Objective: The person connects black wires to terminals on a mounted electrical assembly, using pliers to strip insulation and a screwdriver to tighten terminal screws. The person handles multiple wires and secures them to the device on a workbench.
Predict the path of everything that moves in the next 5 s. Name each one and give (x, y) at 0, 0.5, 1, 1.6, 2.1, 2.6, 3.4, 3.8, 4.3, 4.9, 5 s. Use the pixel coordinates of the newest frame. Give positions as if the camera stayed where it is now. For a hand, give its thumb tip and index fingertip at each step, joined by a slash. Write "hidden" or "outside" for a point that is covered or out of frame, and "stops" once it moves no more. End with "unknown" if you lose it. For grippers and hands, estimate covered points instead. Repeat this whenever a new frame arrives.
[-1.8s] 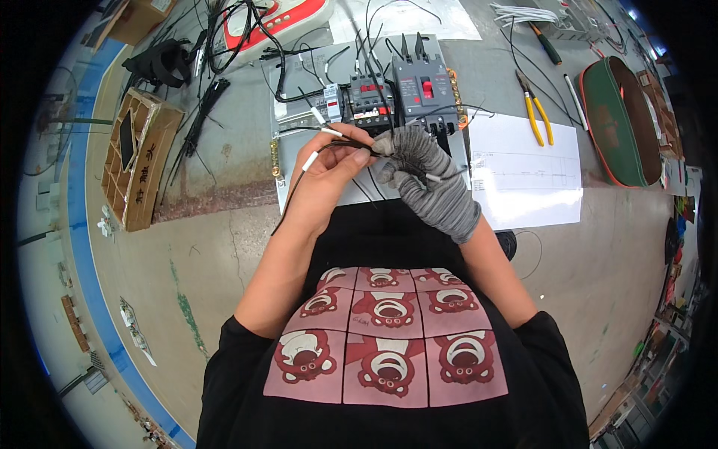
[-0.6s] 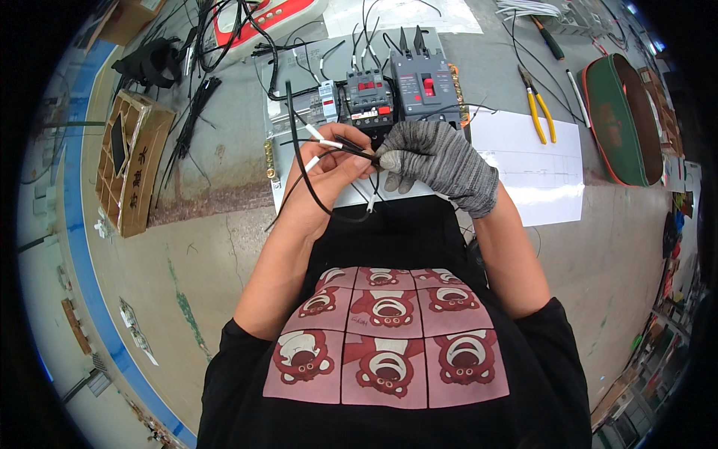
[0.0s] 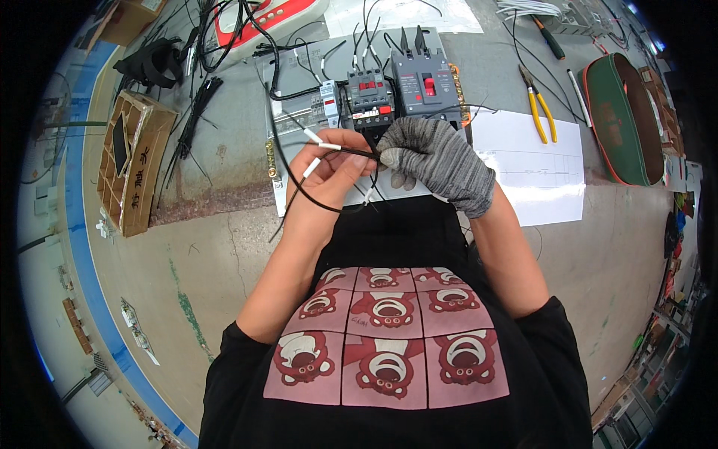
bundle of black wires with white sleeves: (376, 156) (376, 153) (369, 147) (374, 149) (378, 137) (388, 120) (394, 127) (388, 130) (386, 119) stops
left hand: (366, 158)/(361, 142) (367, 151)/(367, 139) (368, 153)/(359, 152) (360, 149)/(359, 147) (353, 137)/(353, 134) (364, 130)/(359, 122) (368, 130)/(366, 117) (364, 136)/(361, 127) (370, 128)/(365, 121) (366, 131)/(363, 127) (365, 133)/(363, 129)
right hand: (385, 155)/(383, 154) (386, 156)/(382, 148) (380, 156)/(380, 145) (400, 149)/(383, 141) (401, 145)/(400, 133) (409, 132)/(410, 119) (415, 140)/(415, 123) (411, 132)/(404, 119) (407, 127)/(409, 114) (404, 129)/(406, 119) (405, 133)/(407, 122)

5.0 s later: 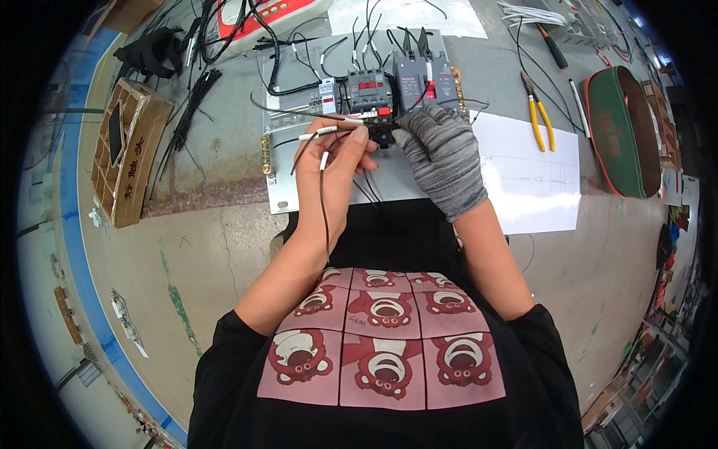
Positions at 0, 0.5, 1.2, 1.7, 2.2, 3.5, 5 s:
left hand: (362, 134)/(360, 130) (356, 142)/(357, 134) (360, 141)/(358, 136) (359, 141)/(362, 135) (366, 147)/(361, 146) (356, 141)/(366, 134) (354, 137)/(362, 139)
right hand: (402, 135)/(405, 124) (414, 148)/(417, 134) (405, 148)/(406, 136) (401, 139)/(404, 131) (400, 139)/(404, 130) (426, 104)/(423, 96) (402, 140)/(405, 131)

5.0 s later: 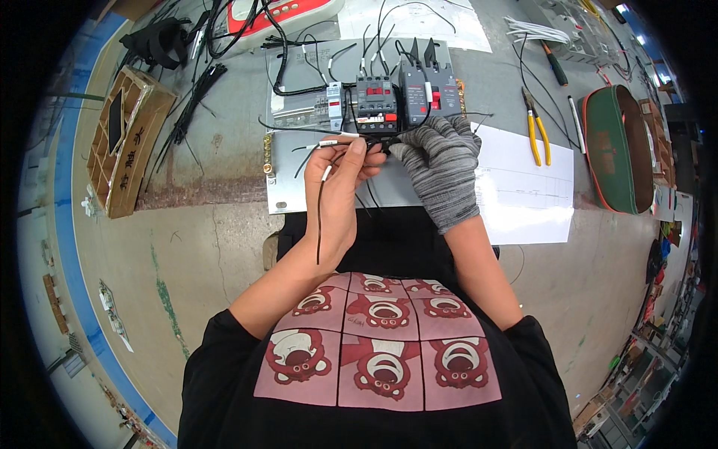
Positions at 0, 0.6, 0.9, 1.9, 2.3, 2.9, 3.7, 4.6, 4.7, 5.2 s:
bundle of black wires with white sleeves: (384, 141) (382, 142) (383, 139) (391, 137) (389, 132) (389, 135) (388, 132) (375, 156) (376, 156) (378, 146)
left hand: (359, 142)/(366, 144) (356, 170)/(361, 161) (353, 150)/(355, 141) (362, 145)/(359, 135) (359, 134)/(354, 127) (364, 134)/(360, 127) (371, 139)/(366, 130) (357, 143)/(350, 135) (357, 140)/(352, 136) (371, 153)/(369, 129)
right hand: (405, 148)/(408, 139) (403, 146)/(406, 137) (400, 147)/(405, 135) (404, 146)/(405, 132) (419, 145)/(413, 127) (412, 152)/(405, 135) (399, 147)/(406, 134) (388, 163)/(387, 145) (388, 165)/(387, 147) (388, 155)/(390, 138)

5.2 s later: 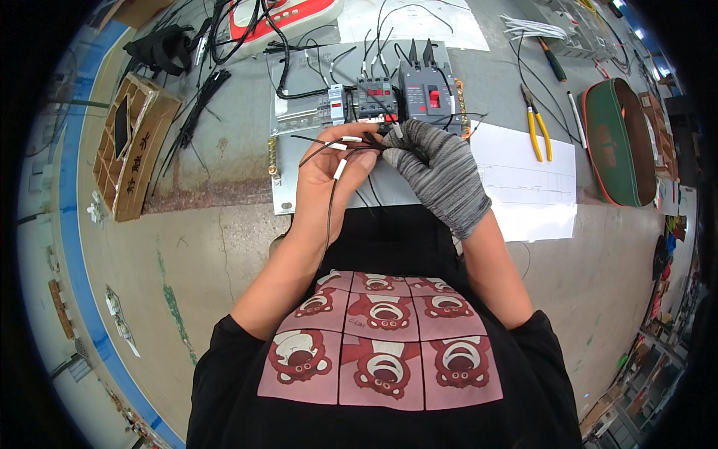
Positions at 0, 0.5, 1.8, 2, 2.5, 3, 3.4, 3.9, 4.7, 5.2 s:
left hand: (373, 152)/(369, 128) (364, 142)/(364, 136) (325, 137)/(334, 143) (316, 136)/(334, 141) (336, 165)/(349, 164) (341, 175)/(333, 163) (340, 174)/(328, 156) (329, 162)/(326, 151) (317, 147)/(320, 141) (331, 155)/(337, 137)
right hand: (390, 153)/(391, 137) (389, 152)/(388, 139) (388, 150)/(391, 141) (388, 151)/(390, 140) (389, 149)/(390, 139) (388, 154)/(388, 142) (388, 154)/(389, 143) (391, 152)/(389, 139) (411, 158)/(411, 145) (398, 157)/(397, 147)

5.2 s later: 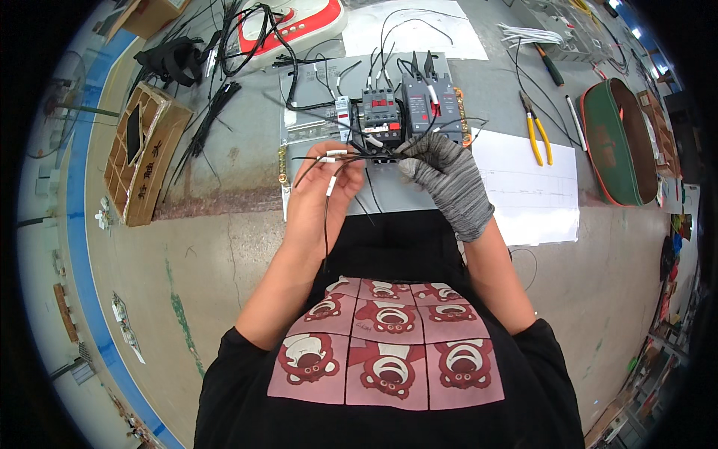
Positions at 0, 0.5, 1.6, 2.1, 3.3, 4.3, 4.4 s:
left hand: (338, 162)/(343, 145) (368, 165)/(371, 155) (376, 170)/(376, 168) (385, 154)/(365, 140) (382, 157)/(369, 149) (372, 147)/(359, 138) (372, 148)/(359, 140)

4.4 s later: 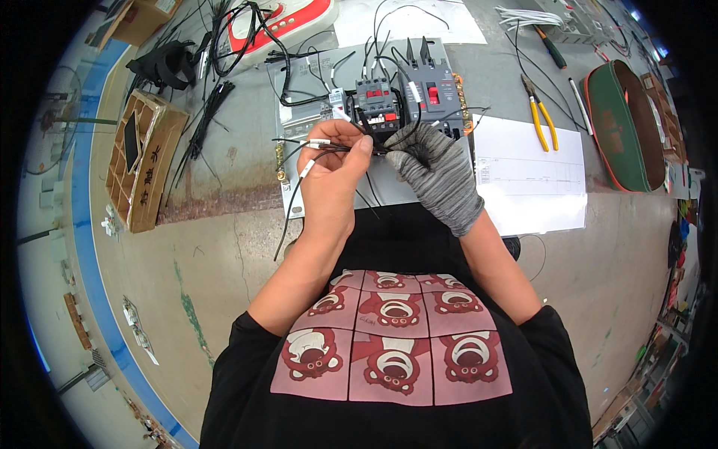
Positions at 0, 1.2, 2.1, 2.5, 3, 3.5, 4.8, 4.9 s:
left hand: (369, 141)/(355, 133) (361, 148)/(359, 146) (365, 141)/(368, 137) (366, 142)/(365, 138) (376, 150)/(375, 140) (374, 146)/(374, 141) (353, 155)/(333, 131) (359, 158)/(342, 134)

